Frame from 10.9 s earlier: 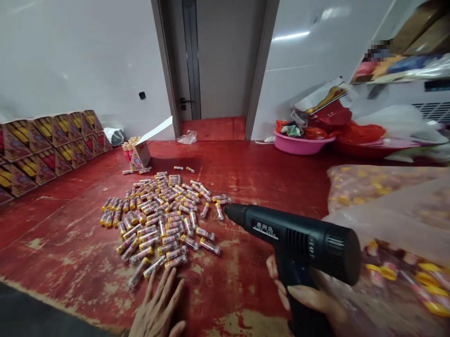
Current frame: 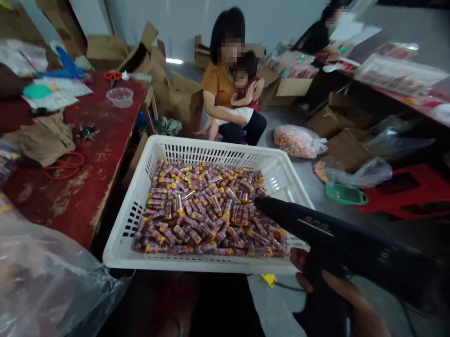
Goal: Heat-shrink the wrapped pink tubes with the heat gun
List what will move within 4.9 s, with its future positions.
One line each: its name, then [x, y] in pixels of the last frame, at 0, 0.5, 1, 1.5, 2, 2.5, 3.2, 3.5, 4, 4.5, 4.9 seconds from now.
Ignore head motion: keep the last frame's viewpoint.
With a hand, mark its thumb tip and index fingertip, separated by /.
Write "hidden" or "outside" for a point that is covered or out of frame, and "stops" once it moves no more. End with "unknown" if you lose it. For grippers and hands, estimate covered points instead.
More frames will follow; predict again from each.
black heat gun: [341, 251] [415, 295] [430, 322] [384, 269] [312, 226] [251, 192] [279, 248] [293, 275] [375, 318] [382, 320] [375, 299]
right hand: [319, 263]/[307, 255] [377, 315]/[358, 315] outside/[363, 316] [339, 287]/[329, 278] [288, 249]/[285, 239] [232, 208]/[237, 200] unknown

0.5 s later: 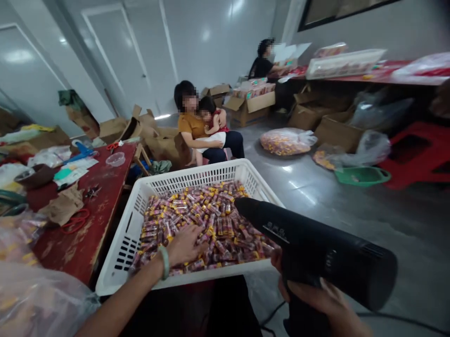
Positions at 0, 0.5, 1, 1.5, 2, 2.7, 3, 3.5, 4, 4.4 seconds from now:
black heat gun: [316, 253] [357, 280] [291, 237] [236, 218] [190, 204] [214, 242] [227, 262] [275, 277] [286, 280] [286, 265]
left hand: [211, 247]/[208, 235] [184, 219]/[178, 210] [221, 252]/[222, 240] [137, 228]/[138, 212] [135, 230]/[128, 213] [130, 240]/[129, 214] stops
right hand: [289, 279]/[289, 288] [330, 310]/[314, 294] [265, 263]/[268, 260] [223, 242]/[227, 235] [178, 220]/[187, 213] unknown

